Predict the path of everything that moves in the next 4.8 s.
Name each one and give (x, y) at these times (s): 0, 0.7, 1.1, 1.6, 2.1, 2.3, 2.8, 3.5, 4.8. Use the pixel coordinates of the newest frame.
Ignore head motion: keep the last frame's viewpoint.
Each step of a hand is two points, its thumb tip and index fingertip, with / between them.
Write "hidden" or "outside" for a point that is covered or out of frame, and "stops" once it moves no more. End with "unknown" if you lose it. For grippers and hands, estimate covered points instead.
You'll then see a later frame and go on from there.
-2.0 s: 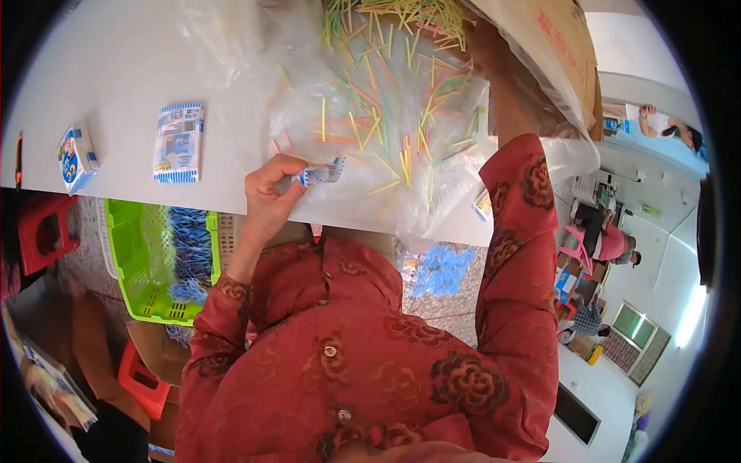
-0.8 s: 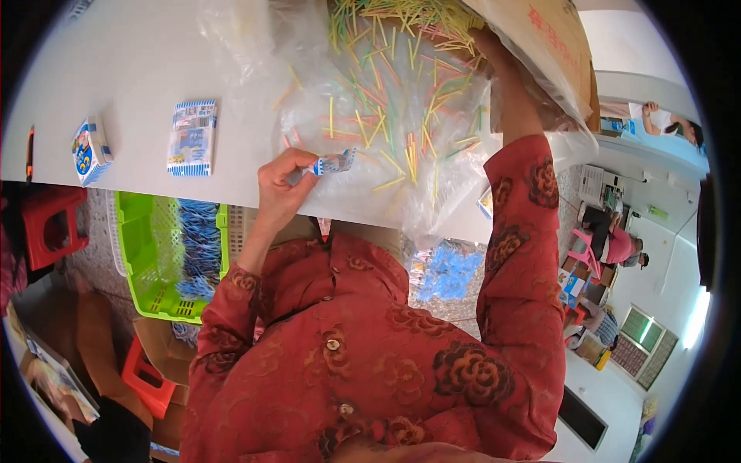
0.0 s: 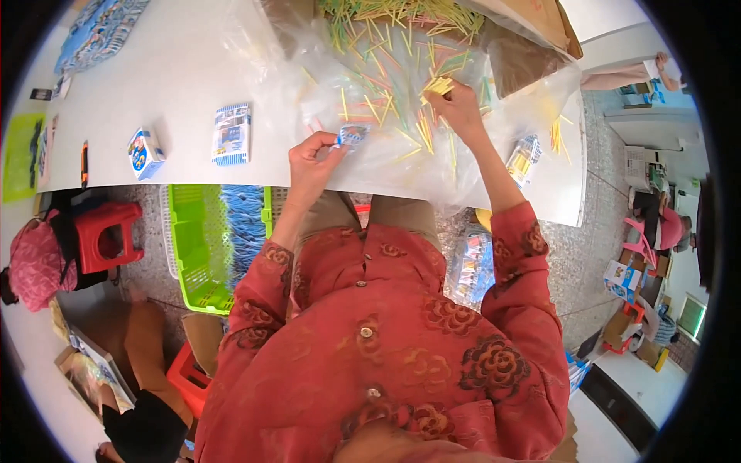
blue and white plastic packet: (352, 135) (407, 142) (412, 130) (414, 100) (407, 113) (423, 116) (451, 154) (522, 149) (515, 166)
blue and white plastic packet: (232, 133) (232, 133) (232, 133) (232, 133) (232, 133) (232, 133) (232, 133) (232, 133) (204, 124)
bunch of yellow sticks: (438, 88) (438, 122) (427, 112) (422, 88) hidden hidden hidden hidden hidden
left hand: (343, 147)/(342, 143) (391, 151)/(392, 147) (394, 139)/(395, 134) (393, 117)/(394, 113) (382, 124)/(387, 117) (384, 122)/(389, 117) (397, 143)/(400, 140) (221, 139)/(204, 130) (194, 127)/(193, 128)
right hand: (427, 95)/(428, 94) (423, 134)/(420, 124) (419, 120)/(412, 110) (422, 79)/(405, 72) (425, 107)/(420, 86) (418, 119)/(420, 124) (437, 155)/(435, 140) (521, 156)/(537, 144) (407, 152)/(398, 144)

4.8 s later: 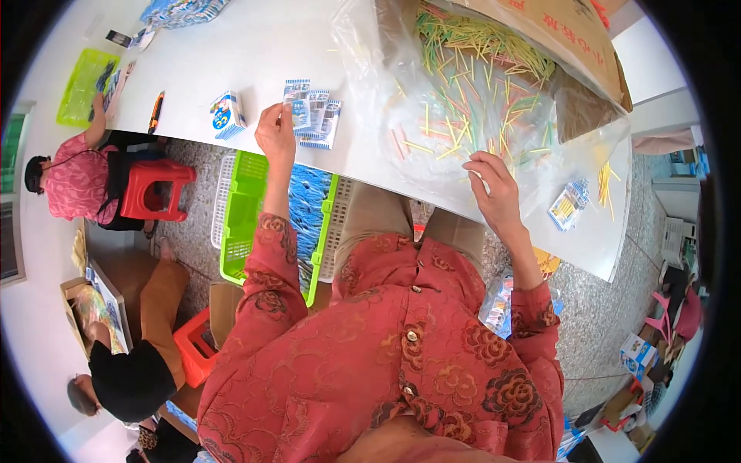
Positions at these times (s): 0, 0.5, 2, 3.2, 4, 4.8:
blue and white plastic packet: (298, 104) (419, 157) (444, 175) (430, 157) (426, 167) (430, 158)
left hand: (286, 105)/(284, 105) (399, 153)/(406, 155) (437, 177)/(430, 177) (426, 169)/(421, 168) (422, 176)/(418, 173) (423, 170)/(419, 168)
right hand: (475, 175)/(470, 165) (434, 150)/(432, 141) (456, 184)/(461, 167) (522, 79)/(522, 67) (498, 53)/(505, 44) (511, 91)/(510, 91)

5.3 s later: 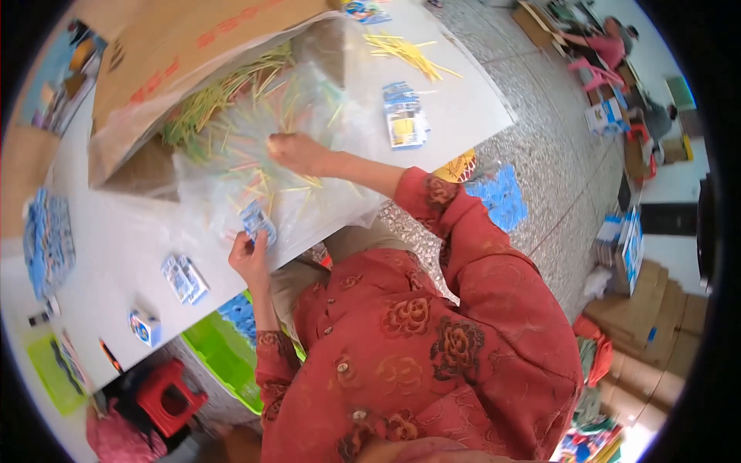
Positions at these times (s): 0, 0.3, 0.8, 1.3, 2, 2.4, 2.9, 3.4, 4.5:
blue and white plastic packet: (257, 222) (254, 224) (271, 226) (261, 229) (259, 230) (284, 207) (300, 213) hidden (299, 206)
bunch of pink and yellow sticks: (273, 146) (273, 144) (283, 136) hidden hidden (299, 140) (282, 180) (280, 192) (275, 188)
left hand: (260, 232)/(258, 235) (258, 233)/(253, 228) (277, 238)/(272, 236) (264, 241)/(263, 239) (263, 238)/(260, 236) (289, 221)/(284, 221) (302, 224)/(298, 227) unknown
right hand: (272, 159)/(279, 153) (266, 154)/(268, 151) (277, 147)/(273, 145) (261, 157)/(263, 155) (260, 171)/(261, 167) (286, 104)/(277, 114) (257, 139)/(248, 161) (254, 166)/(249, 184) (247, 172)/(249, 188)

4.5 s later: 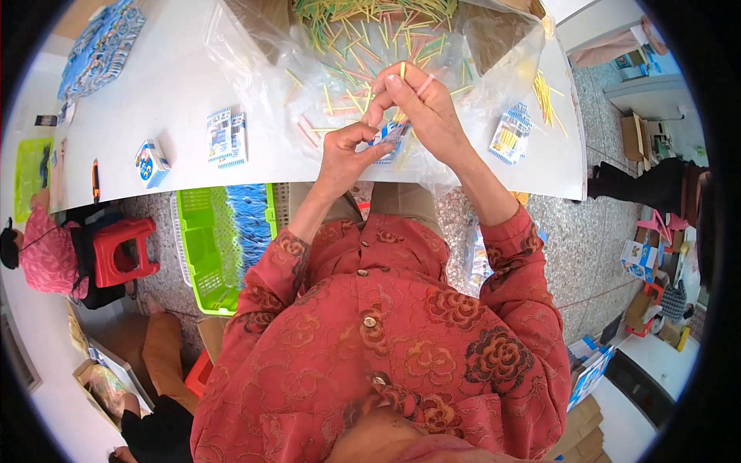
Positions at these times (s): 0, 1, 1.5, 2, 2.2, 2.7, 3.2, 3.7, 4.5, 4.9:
blue and white plastic packet: (390, 140) (398, 144) (391, 131) (385, 130) (376, 126) (381, 122) (416, 148) (508, 141) stops
bunch of pink and yellow sticks: (404, 106) (417, 103) (406, 100) (382, 140) (375, 137) (379, 132) hidden hidden hidden hidden
left hand: (386, 148)/(379, 146) (385, 134)/(395, 138) (377, 127)/(391, 130) (369, 120)/(386, 128) (359, 115)/(380, 121) (362, 122)/(367, 119) (396, 159)/(395, 146) (298, 133)/(299, 125) (218, 143)/(208, 147) (217, 135)/(211, 141)
right hand: (392, 76)/(377, 91) (416, 64)/(397, 77) (404, 82)/(383, 96) (395, 91)/(368, 95) (394, 94)/(373, 89) (400, 118)/(401, 121) (416, 154)/(411, 142) (506, 142)/(508, 136) (449, 147)/(445, 137) (368, 150)/(359, 147)

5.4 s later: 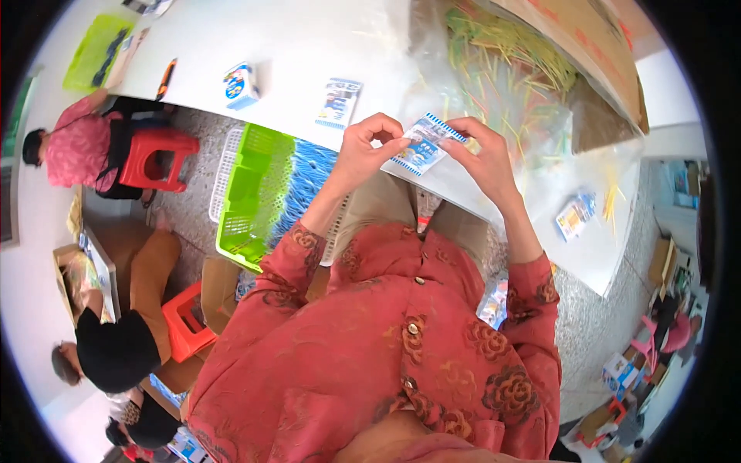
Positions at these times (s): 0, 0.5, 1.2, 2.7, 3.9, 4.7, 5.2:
blue and white plastic packet: (425, 144) (452, 161) (457, 175) (459, 161) (442, 162) stops
small bunch of yellow and pink sticks: hidden hidden hidden hidden hidden (545, 116) (510, 135)
left hand: (403, 141)/(396, 139) (435, 166)/(426, 168) (446, 175)/(435, 175) (449, 161)/(448, 158) (435, 165)/(434, 160) stops
right hand: (447, 140)/(449, 124) (456, 157)/(457, 144) (475, 172)/(478, 162) (477, 161)/(475, 148) (532, 111)/(525, 103) (548, 116)/(544, 109) (503, 137)/(501, 133)

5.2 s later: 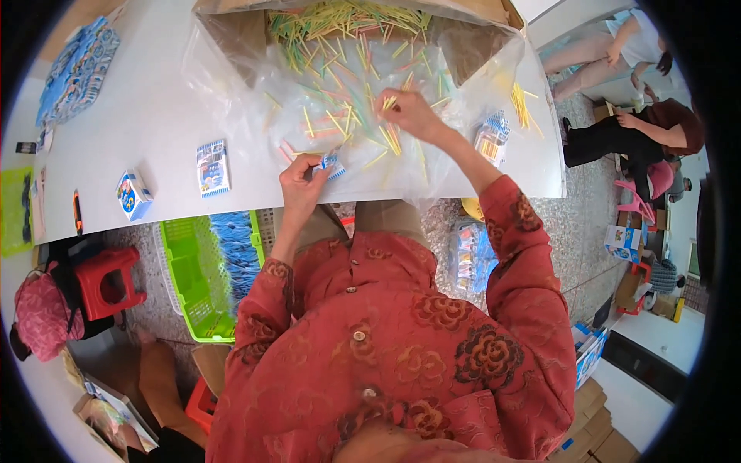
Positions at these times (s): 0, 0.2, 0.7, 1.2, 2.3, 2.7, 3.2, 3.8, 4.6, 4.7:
blue and white plastic packet: (330, 166) (333, 162) (354, 155) (361, 143) (326, 142) (321, 142) (328, 139) (318, 146) (324, 149) (326, 149)
small bunch of yellow and pink sticks: (389, 104) (390, 109) (383, 135) (377, 120) (325, 127) (322, 126) (319, 127) (315, 129) (322, 133) (323, 133)
left hand: (326, 167)/(323, 163) (331, 164)/(328, 161) (349, 161)/(345, 158) (353, 152)/(349, 150) (323, 150)/(322, 144) (317, 150)/(318, 141) (323, 147)/(316, 153) (317, 155)/(315, 147) (319, 157)/(319, 148) (320, 158)/(321, 150)
right hand: (382, 110)/(379, 107) (381, 118)/(379, 114) (371, 136)/(367, 128) (368, 133)/(363, 126) (385, 158)/(375, 154) (377, 156)/(367, 151) (415, 124)/(406, 115) (384, 139)/(391, 130) (377, 135)/(377, 128) (376, 135)/(376, 126)

